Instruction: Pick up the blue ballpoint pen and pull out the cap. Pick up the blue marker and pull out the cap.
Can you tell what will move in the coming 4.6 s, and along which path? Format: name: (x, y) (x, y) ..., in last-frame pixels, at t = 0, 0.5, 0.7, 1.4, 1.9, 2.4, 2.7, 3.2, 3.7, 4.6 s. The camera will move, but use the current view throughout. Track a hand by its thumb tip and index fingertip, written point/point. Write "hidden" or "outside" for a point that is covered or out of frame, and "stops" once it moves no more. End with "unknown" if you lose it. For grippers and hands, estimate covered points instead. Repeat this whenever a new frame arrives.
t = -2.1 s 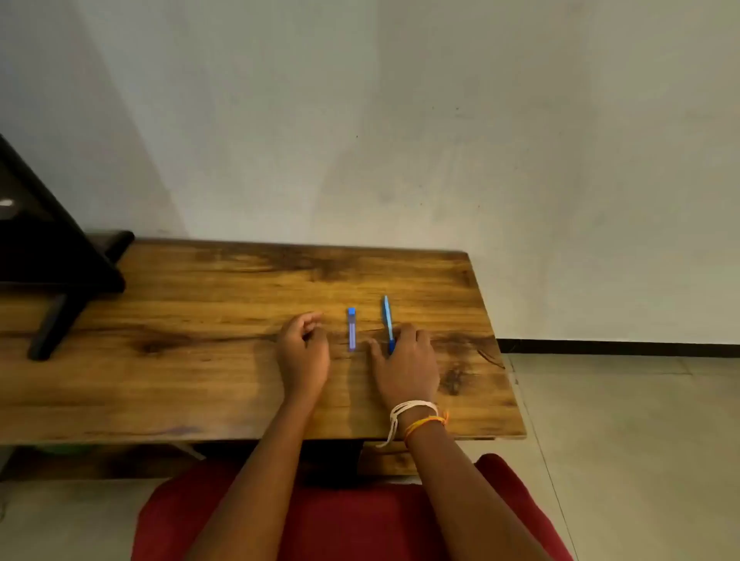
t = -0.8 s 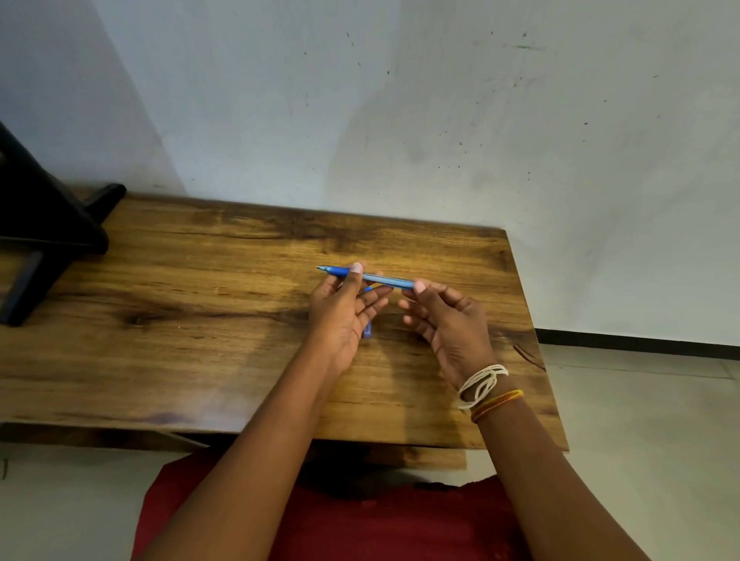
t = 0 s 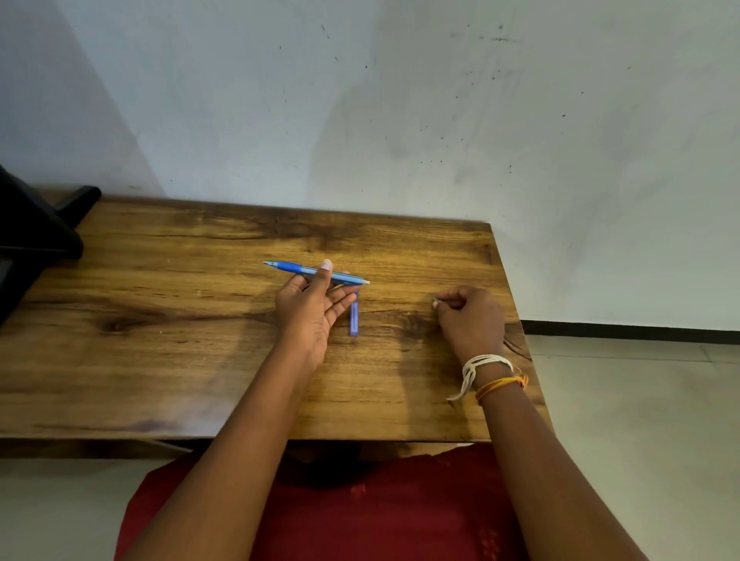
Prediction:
blue pen-style mechanical pencil: (316, 273) (327, 276) (330, 278) (343, 271) (347, 271) (349, 269) (348, 273) (377, 264) (385, 277) (386, 282)
translucent purple refill tube: (354, 315) (354, 315) (354, 315) (354, 315) (354, 315) (354, 315) (354, 315) (354, 315) (355, 301) (307, 293)
small blue tube cap: (353, 287) (353, 287) (353, 287) (353, 287) (353, 287) (353, 287) (353, 287) (353, 287) (369, 285) (337, 301)
tiny white eraser plug: (367, 282) (373, 295) (378, 294) (457, 296) (462, 311) stops
left hand: (329, 264)/(334, 267) (337, 265)/(344, 272) (342, 266)/(348, 273) (355, 262)/(361, 268) (360, 262)/(365, 268) (365, 265)/(366, 275) (364, 277)/(366, 275) (352, 278)/(343, 279) (363, 301)/(351, 311) (319, 281)/(327, 283)
right hand: (439, 300)/(436, 297) (372, 297)/(370, 292) (380, 294)/(378, 295) (461, 291)/(461, 289) (468, 307)/(465, 299) (400, 299)/(391, 296) (374, 303)/(360, 296) (400, 289)/(401, 288) (393, 303)/(398, 302) (336, 304)/(341, 300)

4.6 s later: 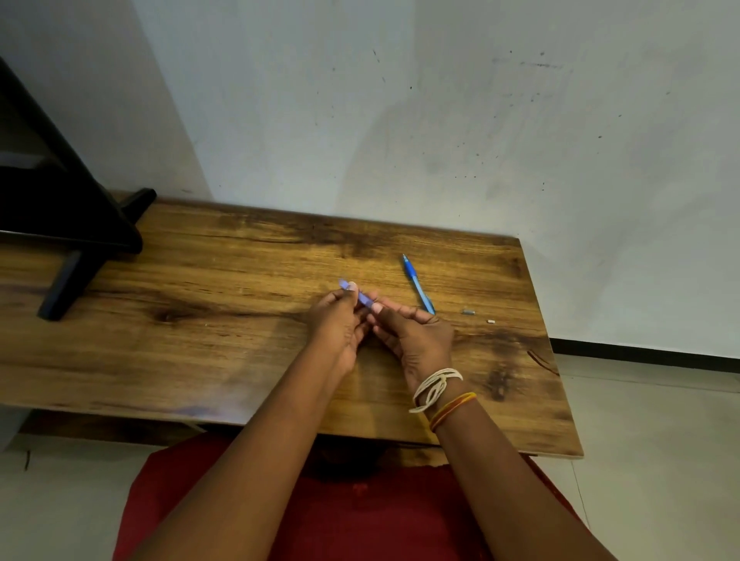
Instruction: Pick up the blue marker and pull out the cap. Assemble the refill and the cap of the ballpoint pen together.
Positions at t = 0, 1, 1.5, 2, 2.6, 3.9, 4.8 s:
blue pen-style mechanical pencil: (419, 287) (419, 287) (419, 287) (419, 287) (419, 287) (414, 270) (417, 273)
translucent purple refill tube: (357, 294) (391, 290) (402, 286) (385, 280) (382, 312) hidden hidden
small blue tube cap: (372, 305) (464, 336) hidden hidden hidden (468, 339) (468, 339)
left hand: (355, 286)/(363, 287) (383, 279)/(388, 285) (395, 276)/(395, 277) (379, 269)/(380, 272) (380, 293)/(372, 309) (433, 273)/(433, 279) (423, 268)/(427, 276)
right hand: (372, 308)/(376, 305) (464, 317)/(465, 324) (417, 309)/(400, 303) (409, 315)/(404, 307) (460, 306)/(461, 300) (468, 279)/(468, 285) (446, 286)/(441, 275)

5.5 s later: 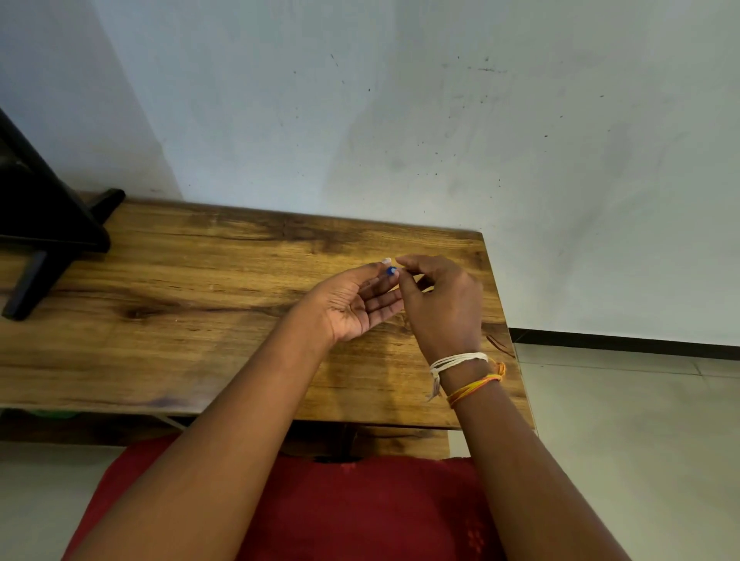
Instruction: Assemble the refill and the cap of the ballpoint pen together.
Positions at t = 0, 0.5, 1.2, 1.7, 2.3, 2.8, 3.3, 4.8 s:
blue pen-style mechanical pencil: (390, 272) (386, 272) (404, 275) (404, 265) (410, 258) (415, 260) (414, 263) (395, 255)
tiny translucent blue pen cap: (433, 302) (433, 302) (433, 302) (433, 302) (433, 302) (433, 302) (433, 302) (412, 249)
tiny white eraser plug: (454, 309) (454, 309) (454, 309) (442, 288) (423, 253) (426, 256) (422, 260) (403, 251)
left hand: (395, 269)/(395, 276) (395, 265)/(400, 277) (411, 273)/(413, 279) (399, 266)/(416, 269) (413, 255)/(414, 248) (418, 266)/(420, 252) (414, 266)/(417, 253) (393, 262)/(396, 244)
right hand: (403, 268)/(400, 252) (398, 275)/(418, 225) (468, 313)/(464, 306) (459, 304)/(455, 307) (427, 254)/(425, 246) (431, 252)/(429, 245) (423, 258)/(420, 249) (420, 251)/(419, 238)

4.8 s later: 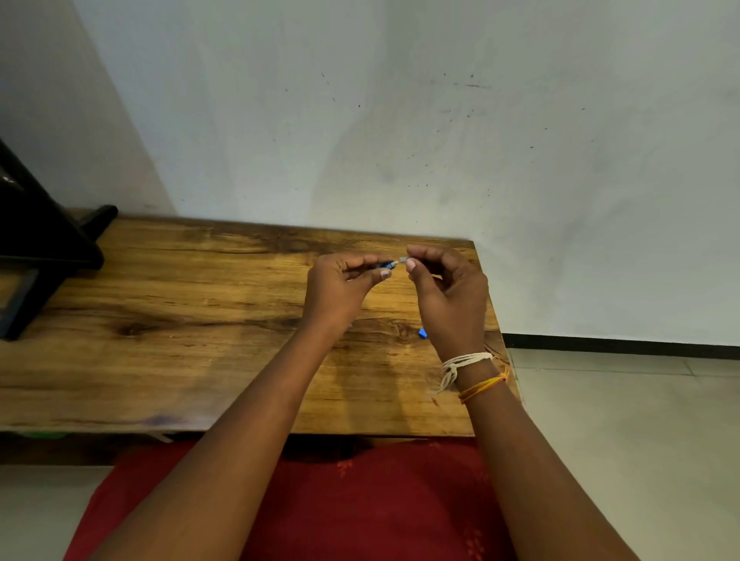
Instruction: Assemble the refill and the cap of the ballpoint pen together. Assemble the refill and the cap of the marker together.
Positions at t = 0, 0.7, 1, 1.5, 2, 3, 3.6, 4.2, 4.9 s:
blue pen-style mechanical pencil: (387, 266) (396, 271) (396, 269) (381, 296) (386, 300) (430, 297) stops
tiny translucent blue pen cap: (404, 260) (405, 268) (406, 263) (396, 246) (399, 251) (446, 259) stops
left hand: (386, 273)/(388, 255) (398, 275)/(398, 255) (398, 271)/(398, 256) (393, 267)/(395, 230) (396, 271)/(400, 231) (354, 279)/(373, 277) (355, 286)/(374, 282) (359, 291)/(376, 287) (376, 302)/(389, 302)
right hand: (412, 262)/(411, 249) (409, 266)/(411, 256) (395, 279)/(396, 259) (385, 290)/(395, 266) (389, 290)/(392, 258) (456, 238)/(434, 285) (448, 244)/(430, 286) stops

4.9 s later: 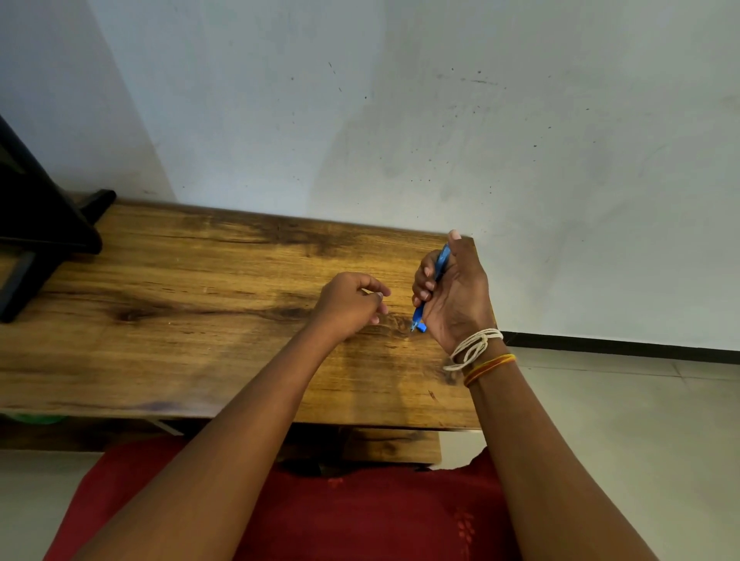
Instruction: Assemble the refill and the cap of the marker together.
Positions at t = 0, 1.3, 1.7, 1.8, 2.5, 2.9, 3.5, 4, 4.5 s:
blue pen-style mechanical pencil: (430, 288) (431, 284) (439, 282) (443, 284) (453, 292) (450, 292) (439, 289) (406, 302) (394, 307)
translucent purple refill tube: (342, 308) (342, 308) (342, 308) (342, 308) (342, 308) (342, 308) (342, 308) (342, 308) (322, 280)
tiny translucent blue pen cap: (446, 249) (452, 244) (467, 244) (477, 250) (494, 278) (491, 278) (472, 271) (406, 266) (390, 273)
left hand: (377, 294)/(389, 294) (380, 277)/(400, 308) (378, 278)/(397, 308) (378, 280)/(396, 308) (364, 277)/(395, 302) (364, 276)/(394, 302) (362, 281)/(382, 299) (327, 288)/(322, 303) (349, 296)/(325, 302)
right hand: (452, 233)/(430, 276) (456, 233)/(437, 275) (474, 234)/(443, 271) (488, 239)/(451, 271) (498, 270)/(476, 286) (494, 272)/(475, 286) (441, 272)/(435, 262) (400, 279)/(409, 281) (387, 277)/(396, 289)

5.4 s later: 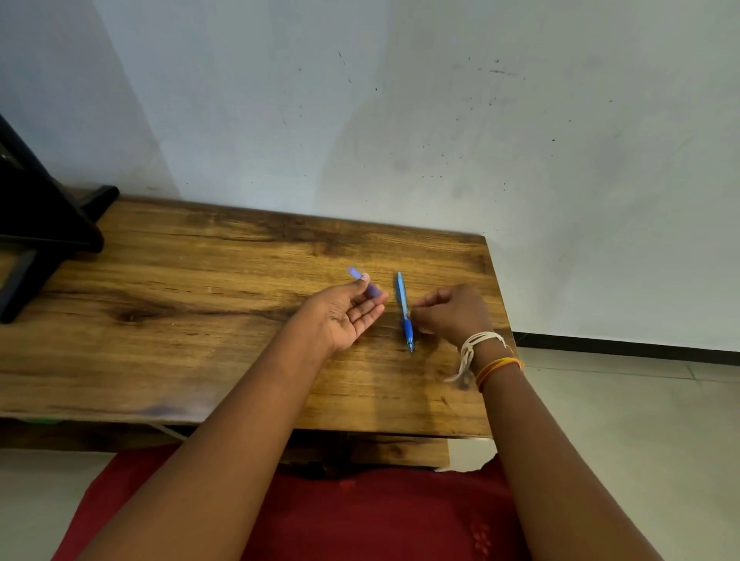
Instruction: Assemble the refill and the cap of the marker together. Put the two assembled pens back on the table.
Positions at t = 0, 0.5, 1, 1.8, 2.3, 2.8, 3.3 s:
translucent purple refill tube: (365, 282) (361, 281) (362, 280) (364, 274) (375, 272) (386, 288) (368, 290)
small blue tube cap: hidden (384, 288) (383, 286) (388, 281) (399, 273) (399, 269) (362, 270)
left hand: (375, 281)/(379, 287) (368, 278)/(360, 271) (368, 276)/(361, 271) (372, 269)/(345, 261) (363, 266)/(353, 269) (383, 289)/(374, 297) (368, 291)/(357, 305)
right hand: (409, 313)/(412, 310) (386, 289)/(388, 285) (385, 285)/(383, 283) (389, 278)/(391, 278) (404, 275)/(400, 271) (414, 285)/(412, 283) (407, 308)/(414, 304)

